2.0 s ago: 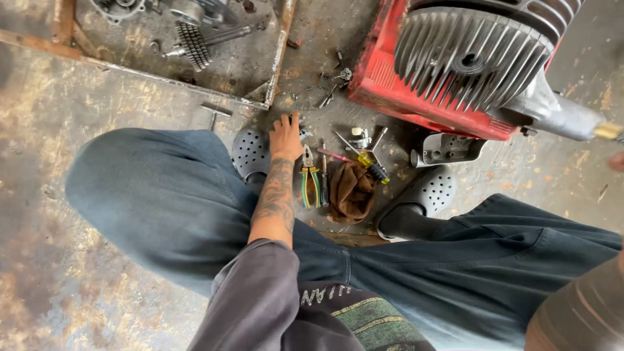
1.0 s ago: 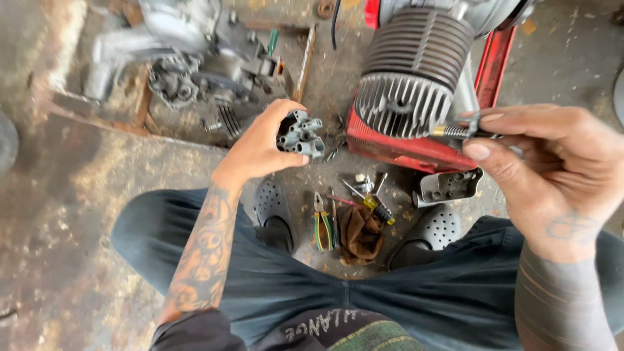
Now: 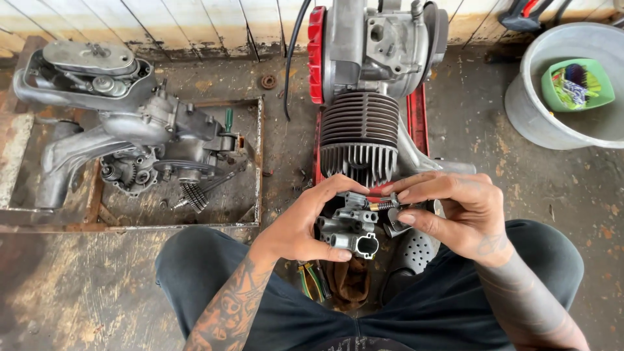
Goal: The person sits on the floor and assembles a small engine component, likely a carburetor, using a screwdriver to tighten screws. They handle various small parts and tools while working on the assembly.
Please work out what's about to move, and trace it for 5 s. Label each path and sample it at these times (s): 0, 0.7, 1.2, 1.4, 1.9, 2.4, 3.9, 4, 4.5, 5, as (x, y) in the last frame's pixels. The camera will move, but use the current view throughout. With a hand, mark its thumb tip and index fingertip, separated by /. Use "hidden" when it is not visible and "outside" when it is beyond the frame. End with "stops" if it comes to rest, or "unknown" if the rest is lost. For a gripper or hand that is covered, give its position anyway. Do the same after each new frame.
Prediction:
grey metal carburetor body: (349, 226) (343, 230) (340, 225) (341, 221) (339, 218) (338, 215) (346, 217) stops
spring-loaded plunger with brass tip: (387, 204) (378, 217) (372, 212) (362, 207) (360, 200) (360, 197) (367, 202) stops
left hand: (343, 258)/(365, 195) (337, 264)/(358, 200) (337, 258)/(352, 197) (338, 253)/(351, 194) (339, 248)/(350, 190) (339, 243)/(345, 188) (347, 244)/(352, 187) stops
right hand: (401, 225)/(405, 204) (395, 238)/(394, 220) (387, 229)/(383, 216) (378, 224)/(375, 210) (371, 218)/(368, 202) (372, 211)/(364, 196) (374, 208)/(370, 195) (375, 210)/(370, 198) (382, 213)/(372, 201) (372, 207)/(368, 198)

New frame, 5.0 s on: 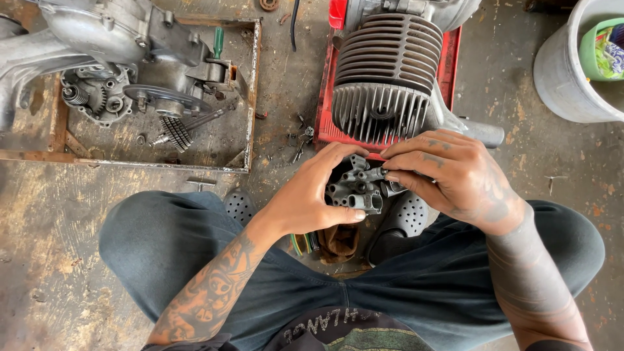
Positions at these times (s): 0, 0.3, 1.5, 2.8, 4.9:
grey metal carburetor body: (355, 186) (354, 185) (349, 184) (358, 182) (260, 162)
spring-loaded plunger with brass tip: (384, 174) (383, 170) (375, 168) (394, 174) (267, 173)
left hand: (356, 217)/(364, 152) (356, 215)/(364, 153) (353, 212)/(361, 151) (363, 217)/(344, 135) (277, 182)/(246, 145)
right hand: (392, 177)/(391, 166) (390, 178)/(386, 159) (382, 168)/(382, 158) (345, 202)/(367, 146) (364, 213)/(367, 203)

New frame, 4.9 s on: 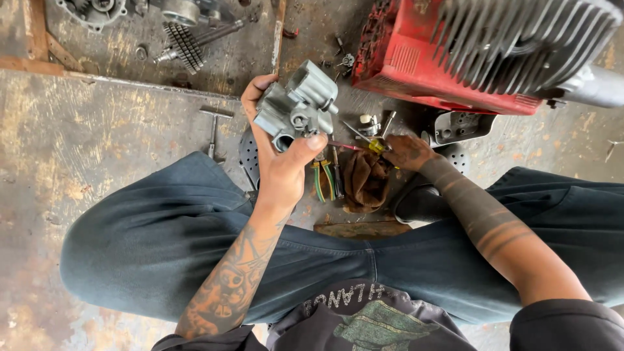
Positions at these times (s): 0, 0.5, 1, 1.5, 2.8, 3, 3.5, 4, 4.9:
grey metal carburetor body: (295, 107) (279, 100) (211, 90) (249, 98) (335, 81) (335, 81) (329, 77) (318, 73) (316, 72)
spring-loaded plunger with brass tip: (304, 123) (314, 114) (280, 103) (319, 121) (410, 111) (411, 109) (402, 104) (392, 95) (392, 89)
screwdriver with yellow and black handle: (377, 145) (375, 148) (380, 133) (525, 165) (565, 178) (561, 176) (538, 152) (535, 146) (530, 143)
left hand: (320, 138)/(274, 79) (320, 134)/(247, 74) (284, 122)/(158, 56) (317, 142)/(190, 54) (396, 126)/(285, 35) (398, 126)/(284, 35) (389, 116)/(279, 32) (386, 111)/(264, 30) (382, 106)/(268, 34)
right hand: (386, 155)/(390, 144) (380, 160)/(381, 136) (400, 142)/(384, 130) (563, 216)/(566, 151) (588, 236)/(623, 173) (587, 233)/(620, 174) (605, 210)/(611, 137) (620, 204)/outside outside

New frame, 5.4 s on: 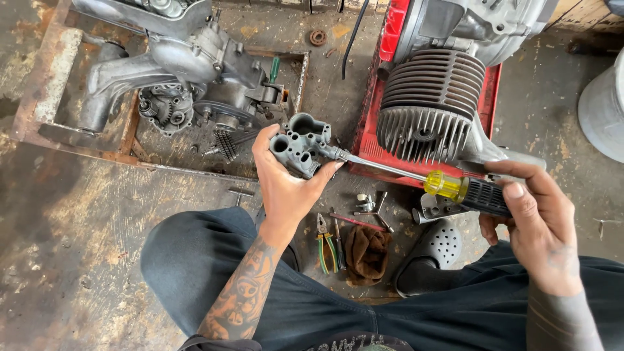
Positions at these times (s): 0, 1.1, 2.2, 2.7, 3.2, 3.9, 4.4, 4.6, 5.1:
screwdriver with yellow and black handle: (438, 183) (432, 189) (436, 186) (430, 187) (411, 205) (393, 220) (387, 225) (391, 225) (393, 221)
left hand: (336, 163)/(277, 127) (337, 162)/(279, 127) (337, 162)/(278, 127) (334, 162)/(278, 126) (331, 163)/(276, 125) (326, 166)/(277, 125) (329, 169)/(289, 125) (330, 170)/(294, 125) (332, 169)/(295, 127)
right hand: (509, 187)/(491, 165) (481, 211)/(487, 156) (503, 187)/(486, 164) (486, 192)/(469, 179) (438, 217)/(423, 203) (404, 230)/(396, 232) (394, 229)/(378, 238) (397, 227)/(379, 219) (404, 221)/(387, 223)

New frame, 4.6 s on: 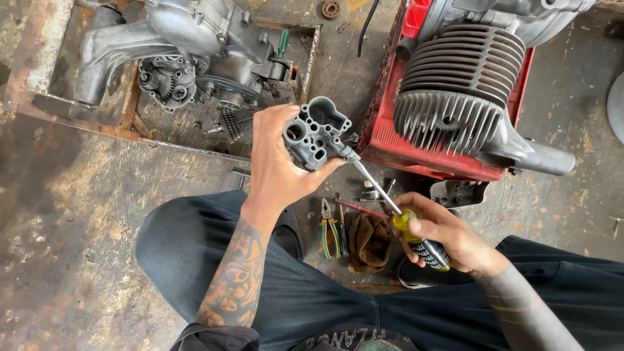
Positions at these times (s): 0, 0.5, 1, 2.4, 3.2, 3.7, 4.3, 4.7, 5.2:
right hand: (410, 223)/(390, 212) (418, 218)/(398, 217) (413, 226)/(398, 225) (418, 220)/(399, 226) (425, 211)/(408, 220) (417, 219)/(403, 222) (415, 225)/(403, 220) stops

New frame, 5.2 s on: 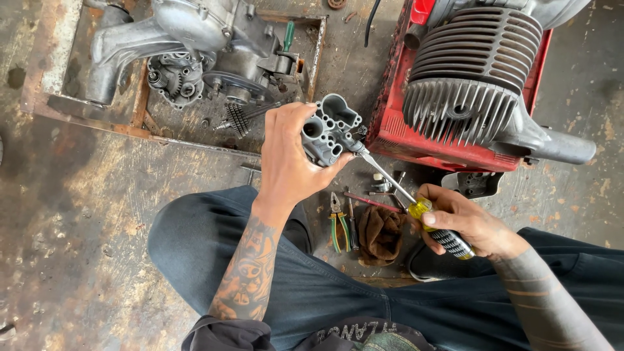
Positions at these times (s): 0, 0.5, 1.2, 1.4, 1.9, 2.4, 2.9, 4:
right hand: (429, 217)/(417, 213) (431, 214)/(418, 216) (433, 195)/(410, 223) (431, 214)/(417, 217) (432, 211)/(414, 218) (429, 218)/(420, 218) (429, 214)/(415, 218) (425, 221)/(416, 220)

